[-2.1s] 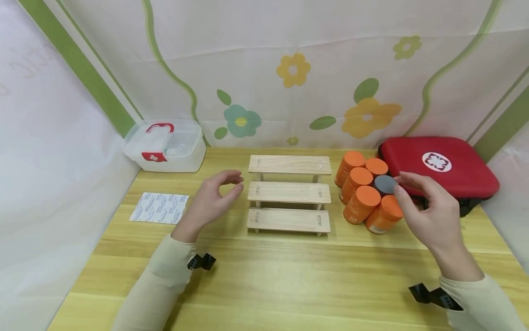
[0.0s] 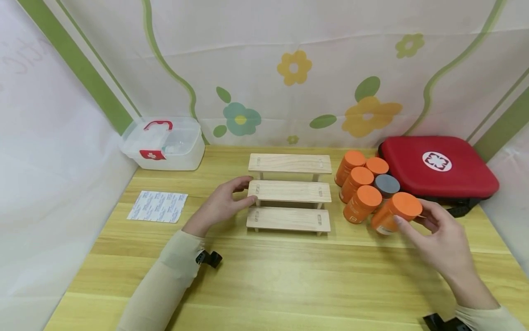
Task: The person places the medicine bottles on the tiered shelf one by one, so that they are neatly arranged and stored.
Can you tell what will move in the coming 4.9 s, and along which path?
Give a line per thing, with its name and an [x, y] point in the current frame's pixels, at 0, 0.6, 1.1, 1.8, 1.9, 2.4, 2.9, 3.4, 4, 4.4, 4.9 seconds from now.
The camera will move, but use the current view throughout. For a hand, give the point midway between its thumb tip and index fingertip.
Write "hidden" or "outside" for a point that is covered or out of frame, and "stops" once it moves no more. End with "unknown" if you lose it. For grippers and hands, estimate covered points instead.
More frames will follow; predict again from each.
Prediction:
orange medicine bottle: [396, 213] [406, 204] [383, 190] [343, 176] [338, 175] [318, 166] [299, 159] [285, 152] [271, 148] [265, 146] [263, 145]
right hand: [406, 212] [418, 203] [396, 189] [354, 172] [348, 169] [325, 161] [305, 152] [287, 145] [272, 138] [263, 136] [261, 137]

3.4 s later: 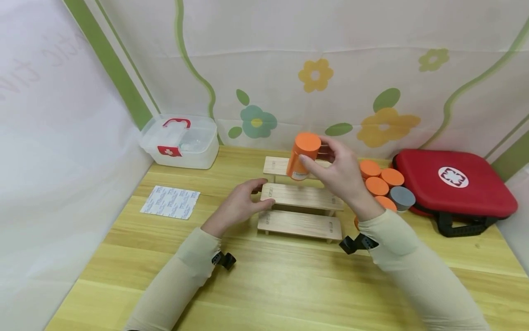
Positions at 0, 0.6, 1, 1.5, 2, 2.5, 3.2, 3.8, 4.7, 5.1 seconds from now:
orange medicine bottle: [303, 155] [288, 150] [282, 149] stops
right hand: [305, 149] [290, 141] [281, 139] [278, 140] [295, 146] [323, 161] [361, 183] [390, 199] [398, 215] [389, 214]

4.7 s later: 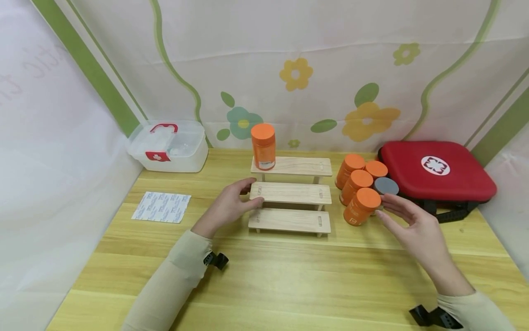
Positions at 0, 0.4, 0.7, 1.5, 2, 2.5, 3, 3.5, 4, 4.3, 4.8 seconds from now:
orange medicine bottle: [361, 207] [361, 207] [357, 206] [354, 206] [353, 207] [356, 206] [359, 201] [362, 194] [356, 182] [353, 173] [345, 159]
right hand: [381, 206] [374, 205] [370, 204] [363, 204] [363, 206] [368, 204] [373, 198] [379, 191] [376, 178] [373, 168] [362, 157]

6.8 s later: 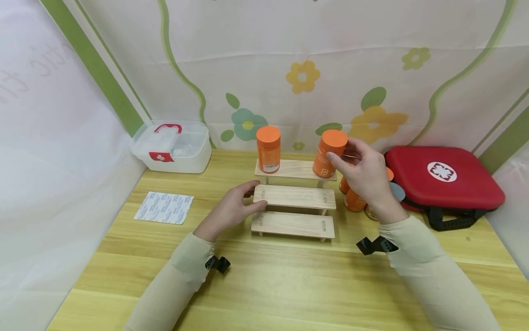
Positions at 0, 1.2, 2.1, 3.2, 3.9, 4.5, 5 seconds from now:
right hand: [334, 147] [332, 148] [354, 156] [386, 169] [399, 183] [407, 190] [402, 195]

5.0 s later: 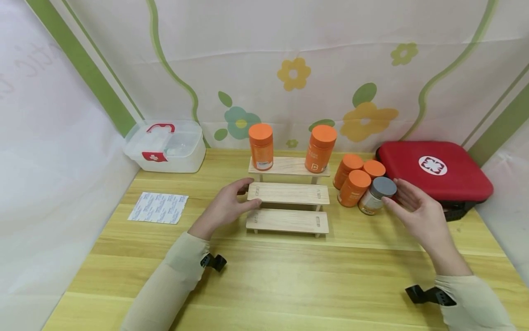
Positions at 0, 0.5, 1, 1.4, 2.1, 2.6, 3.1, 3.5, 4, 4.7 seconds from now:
gray-capped medicine bottle: [377, 196] [376, 195] [376, 196] [376, 196] [375, 195] [377, 196] [378, 198] [379, 196] [374, 195] [352, 191]

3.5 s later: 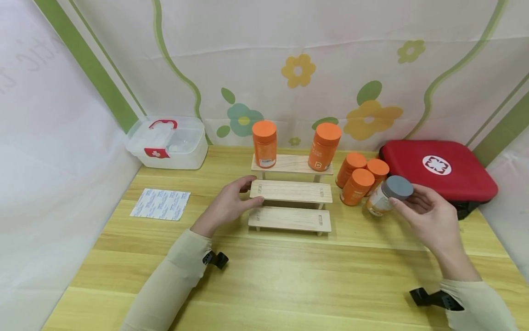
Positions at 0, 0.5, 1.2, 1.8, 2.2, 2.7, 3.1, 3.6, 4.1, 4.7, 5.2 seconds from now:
gray-capped medicine bottle: [388, 196] [389, 195] [374, 191] [359, 185] [348, 182] [328, 178] [312, 175] [293, 175] [277, 176] [267, 175] [263, 175]
right hand: [402, 195] [402, 196] [388, 192] [372, 186] [360, 181] [340, 178] [322, 175] [303, 173] [285, 173] [272, 171] [265, 169]

